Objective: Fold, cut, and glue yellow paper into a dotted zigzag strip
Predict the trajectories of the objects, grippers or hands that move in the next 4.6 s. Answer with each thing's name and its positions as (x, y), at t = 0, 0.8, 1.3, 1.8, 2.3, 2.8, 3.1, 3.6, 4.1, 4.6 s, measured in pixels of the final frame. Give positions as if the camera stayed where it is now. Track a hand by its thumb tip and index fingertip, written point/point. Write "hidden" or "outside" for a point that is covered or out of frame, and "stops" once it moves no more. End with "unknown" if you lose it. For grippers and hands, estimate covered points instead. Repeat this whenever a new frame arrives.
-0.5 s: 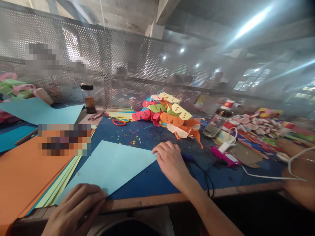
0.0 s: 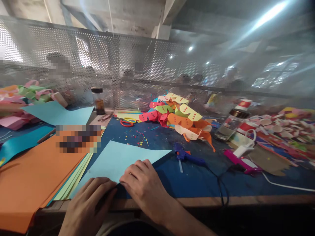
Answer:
light blue paper sheet: (118, 163) (125, 157) (138, 111) (136, 140) (139, 152) (134, 149) (137, 149) (147, 134) (120, 129) (121, 142)
left hand: (111, 190)/(115, 186) (91, 182)/(96, 178) (97, 144)/(97, 137) (110, 120)/(115, 118) (119, 136)/(122, 131) (119, 140)/(121, 142) (120, 139)/(122, 142) (119, 140)/(121, 138) unknown
right hand: (123, 180)/(124, 182) (135, 159)/(131, 163) (158, 94)/(155, 95) (153, 122)/(152, 122) (152, 143)/(148, 138) (155, 145)/(146, 142) (156, 142)/(148, 141) (161, 130)/(152, 128) (110, 124)/(109, 126) (137, 119)/(138, 112)

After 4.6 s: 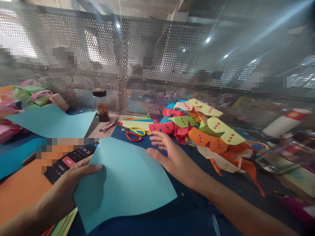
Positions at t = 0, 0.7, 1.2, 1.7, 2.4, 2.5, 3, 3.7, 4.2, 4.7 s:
light blue paper sheet: (123, 182) (135, 196) (129, 204) (140, 169) (141, 173) (141, 172) (142, 168) (141, 167) stops
left hand: (106, 165)/(110, 154) (120, 173)/(121, 159) (120, 173)/(123, 172) unknown
right hand: (148, 150)/(150, 134) (170, 177)/(157, 176) (166, 194)/(152, 188) (160, 185)/(158, 186) (158, 192)/(160, 192) (159, 185)/(163, 190) (161, 176)/(168, 186) (160, 174)/(167, 181) (160, 175)/(168, 183) (161, 175)/(170, 184)

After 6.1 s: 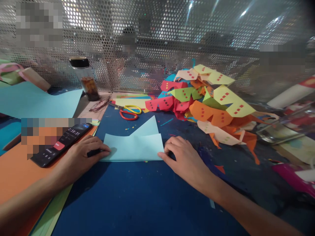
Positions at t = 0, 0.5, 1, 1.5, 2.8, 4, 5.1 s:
left hand: (110, 151)/(110, 152) (110, 156)/(110, 150) (110, 156)/(110, 150) (110, 155)/(112, 150) (110, 161)/(118, 157) (104, 157)/(117, 158) (108, 160)/(118, 154)

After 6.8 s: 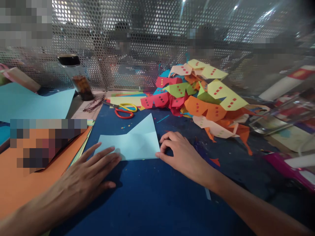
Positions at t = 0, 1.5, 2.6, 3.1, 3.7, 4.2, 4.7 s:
left hand: (115, 184)/(122, 160) (126, 182)/(134, 160) (123, 174)/(133, 160) (122, 175)/(134, 160) (126, 158)/(130, 159) (129, 154)/(129, 157) (122, 155)/(127, 155)
right hand: (157, 153)/(164, 156) (145, 152)/(146, 155) (151, 158)/(148, 155) (167, 157)/(160, 154) (162, 155)/(154, 160) stops

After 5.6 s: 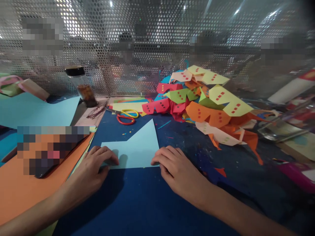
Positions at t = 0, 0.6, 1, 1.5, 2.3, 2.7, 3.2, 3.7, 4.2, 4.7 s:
left hand: (106, 166)/(116, 165) (97, 166)/(108, 165) (91, 164)/(104, 160) (102, 161)/(101, 147) (93, 161)/(105, 156) (129, 163)/(131, 167) (127, 162)/(131, 166) (121, 163)/(129, 163) (121, 162)/(125, 162) (122, 163)/(126, 165)

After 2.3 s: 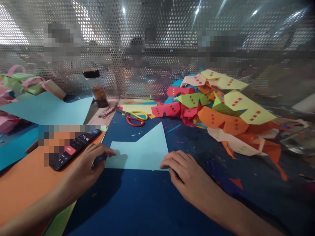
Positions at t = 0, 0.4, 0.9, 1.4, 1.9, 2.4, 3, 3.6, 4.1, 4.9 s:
left hand: (104, 160)/(115, 156) (139, 165)/(140, 169) (136, 164)/(140, 168) (131, 164)/(138, 165) (131, 163)/(134, 164) (131, 165)/(135, 167) (121, 165)/(127, 165) (114, 165)/(121, 164) (110, 164)/(117, 164) (102, 165)/(113, 163)

